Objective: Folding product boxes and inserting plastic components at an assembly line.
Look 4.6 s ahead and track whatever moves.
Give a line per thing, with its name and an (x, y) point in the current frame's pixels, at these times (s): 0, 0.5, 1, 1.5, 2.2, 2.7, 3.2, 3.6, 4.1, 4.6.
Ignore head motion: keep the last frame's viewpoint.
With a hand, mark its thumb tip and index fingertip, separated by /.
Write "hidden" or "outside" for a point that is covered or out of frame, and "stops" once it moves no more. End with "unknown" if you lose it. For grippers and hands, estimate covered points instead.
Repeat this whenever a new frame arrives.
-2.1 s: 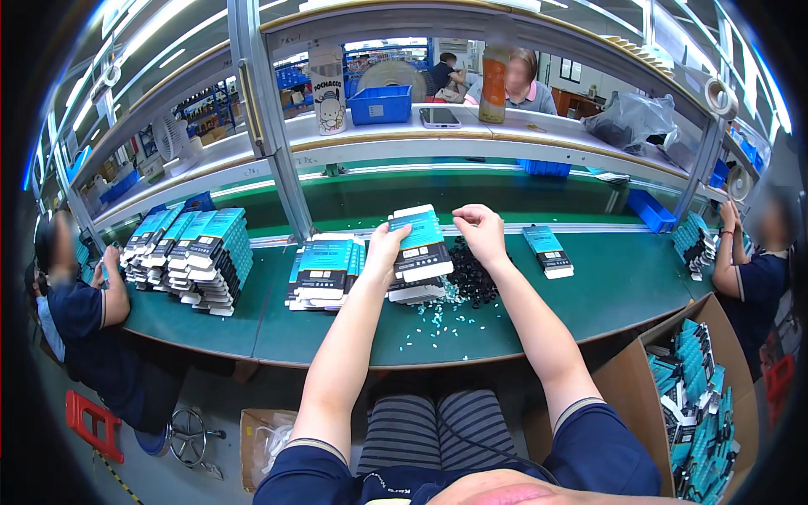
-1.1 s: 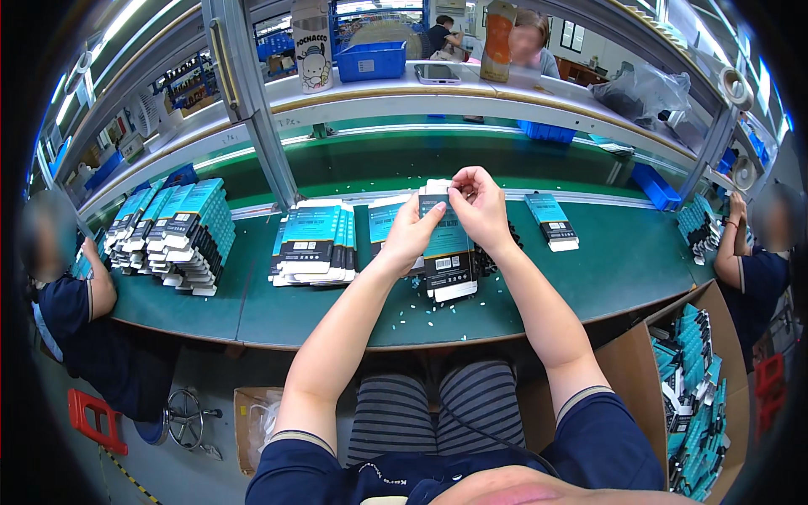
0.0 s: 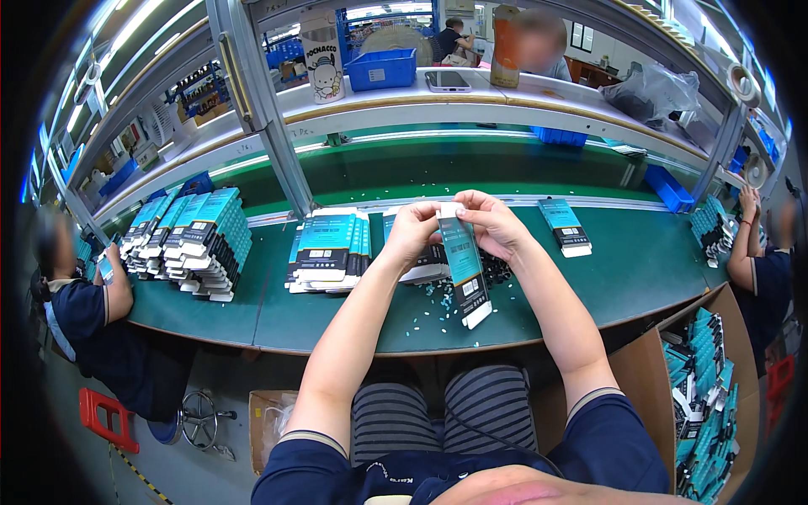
teal and black product box: (463, 263) (467, 265) (456, 243) (428, 214) (447, 231) (448, 246) (448, 251) (450, 256) (512, 194) (566, 219)
left hand: (449, 214)/(456, 211) (449, 214)/(449, 217) (459, 215)/(475, 221) (409, 181)/(438, 183) (435, 199)/(427, 185) (428, 201)/(430, 202) (432, 212)/(428, 206) (432, 213)/(422, 217) (404, 199)/(389, 201) (427, 241)/(391, 214)
right hand: (461, 209)/(456, 199) (462, 213)/(457, 202) (470, 195)/(468, 189) (451, 205)/(441, 233) (459, 202)/(465, 179) (468, 195)/(458, 203) (462, 208)/(462, 203) (457, 210)/(467, 216) (521, 197)/(518, 190) (533, 215)/(534, 202)

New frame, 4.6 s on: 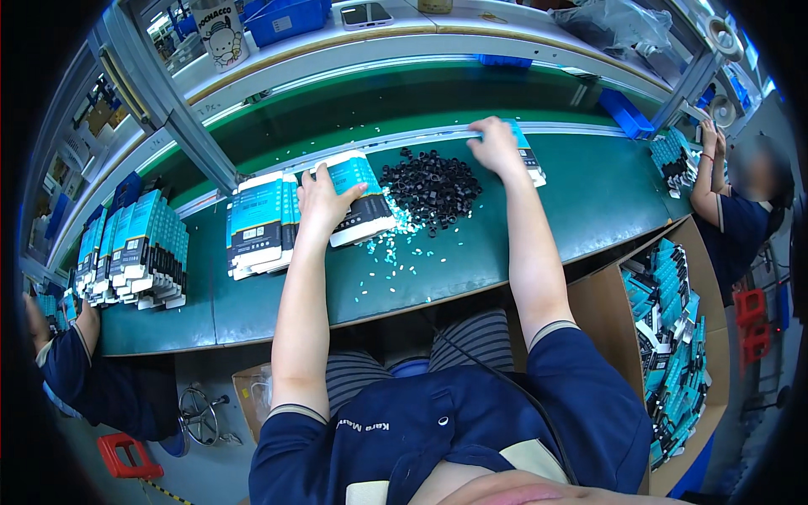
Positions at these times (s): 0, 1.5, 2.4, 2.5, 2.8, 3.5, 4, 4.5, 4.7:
teal and black product box: (355, 196) (402, 209) (399, 206) (398, 207) (399, 206) (400, 205) (410, 223) stops
left hand: (361, 190)/(319, 168) (392, 178)/(392, 169) (382, 164)/(390, 159) (383, 165)/(390, 160) (387, 167)/(393, 159) (388, 168)/(395, 156) (383, 173)/(389, 164) (387, 185)/(386, 174) (383, 179)/(383, 172)
right hand: (475, 146)/(475, 131) (398, 149)/(399, 135) (398, 155)/(394, 144) (396, 154)/(394, 142) (395, 150)/(399, 133) (399, 151)/(401, 132) (396, 162)/(385, 152) (393, 171)/(387, 162) (394, 170)/(387, 161)

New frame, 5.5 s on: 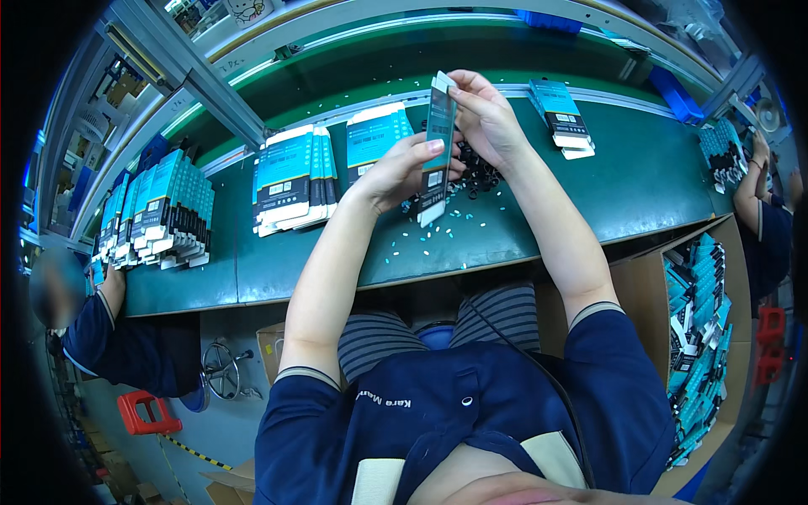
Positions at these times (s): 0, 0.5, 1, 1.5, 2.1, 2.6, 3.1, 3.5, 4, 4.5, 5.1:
teal and black product box: (438, 148) (387, 117) (416, 136) (429, 160) (429, 168) (430, 140) (560, 112) stops
teal and black product box: (380, 139) (380, 139) (380, 139) (380, 139) (380, 139) (380, 139) (391, 150) (386, 123) (369, 113) (432, 154) (445, 160)
left hand: (443, 137)/(456, 134) (360, 91)/(403, 85) (398, 101)/(396, 92) (391, 107)/(394, 109) (394, 113)/(387, 116) (358, 100)/(359, 110) (397, 150)/(356, 124) (383, 119)/(348, 89) (349, 96)/(350, 90) (420, 125)/(421, 116) (427, 123)/(429, 115)
right hand: (455, 88)/(446, 78) (413, 125)/(413, 155) (425, 100)/(433, 79) (434, 95)/(435, 102) (428, 103)/(435, 103) (440, 114)/(433, 109) (554, 84)/(567, 82) (448, 115)/(450, 105) (452, 106)/(453, 98) (453, 94)/(458, 87) (447, 100)/(443, 92)

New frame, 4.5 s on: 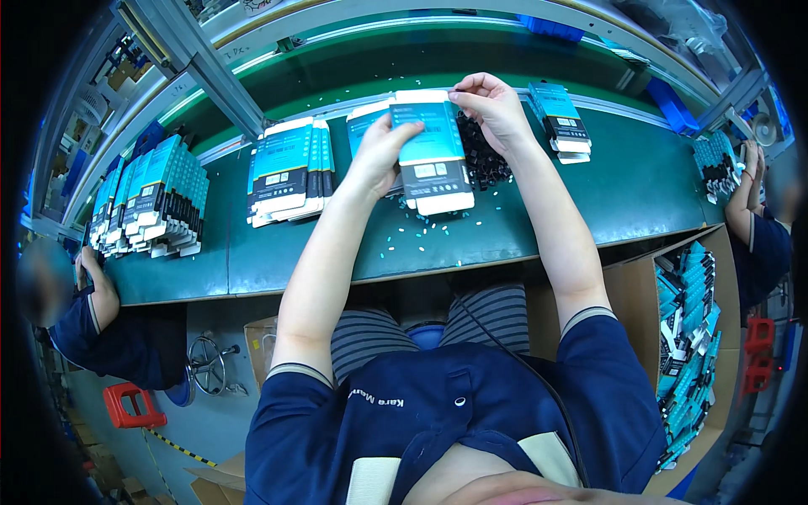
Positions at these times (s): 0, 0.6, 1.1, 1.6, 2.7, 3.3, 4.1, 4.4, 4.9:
teal and black product box: (431, 151) (443, 158) (443, 160) (445, 160) (449, 178) (459, 184) (459, 185) (460, 184) (459, 174)
left hand: (419, 123)/(419, 114) (426, 121)/(428, 114) (431, 123)/(432, 116) (436, 126)/(437, 114) (422, 121)/(429, 117) (432, 132)/(428, 135) (431, 131)/(429, 134) (432, 129)/(426, 137) (422, 118)/(429, 125)
right hand: (453, 94)/(458, 87) (447, 99)/(443, 92) (443, 105)/(437, 95) (441, 104)/(438, 91) (438, 117)/(430, 106) (436, 128)/(428, 120) (435, 129)/(428, 122) (437, 110)/(426, 120) (444, 118)/(435, 109)

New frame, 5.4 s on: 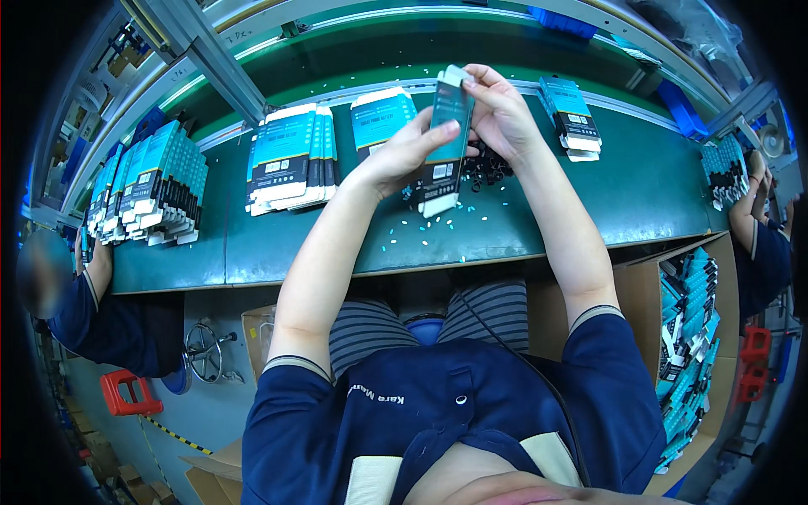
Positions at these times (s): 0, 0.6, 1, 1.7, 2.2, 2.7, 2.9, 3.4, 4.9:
teal and black product box: (447, 141) (397, 107) (427, 121) (436, 149) (436, 155) (430, 129) (552, 88) (572, 113) (572, 113)
teal and black product box: (384, 125) (384, 125) (384, 125) (384, 125) (384, 125) (384, 125) (384, 125) (398, 137) (454, 154)
left hand: (453, 112)/(462, 120) (357, 73)/(410, 71) (396, 80)/(412, 82) (398, 88)/(403, 87) (408, 98)/(398, 100) (364, 81)/(355, 92) (395, 93)/(369, 86) (407, 140)/(362, 105) (443, 115)/(443, 102)
right hand: (468, 81)/(461, 71) (426, 113)/(419, 139) (440, 88)/(451, 74) (449, 80)/(442, 84) (443, 91)/(454, 97) (441, 113)/(431, 100) (562, 68)/(566, 70) (527, 85)/(530, 80) (449, 98)/(455, 75)

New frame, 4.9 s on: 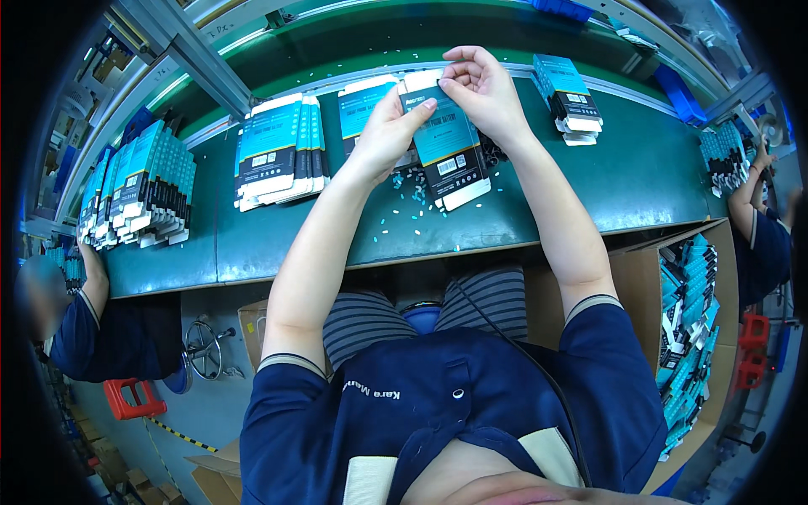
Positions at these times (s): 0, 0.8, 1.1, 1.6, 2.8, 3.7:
teal and black product box: (446, 140) (445, 144) (445, 140) (447, 144) (448, 157) (375, 95)
left hand: (435, 100)/(434, 86) (438, 106)/(437, 86) (437, 106)/(436, 84) (437, 109)/(438, 83) (419, 107)/(420, 97) (354, 62)/(399, 61)
right hand: (441, 82)/(447, 59) (440, 87)/(447, 76) (439, 82)/(450, 75) (437, 86)/(450, 80) (433, 92)/(424, 83) (419, 91)/(419, 130)

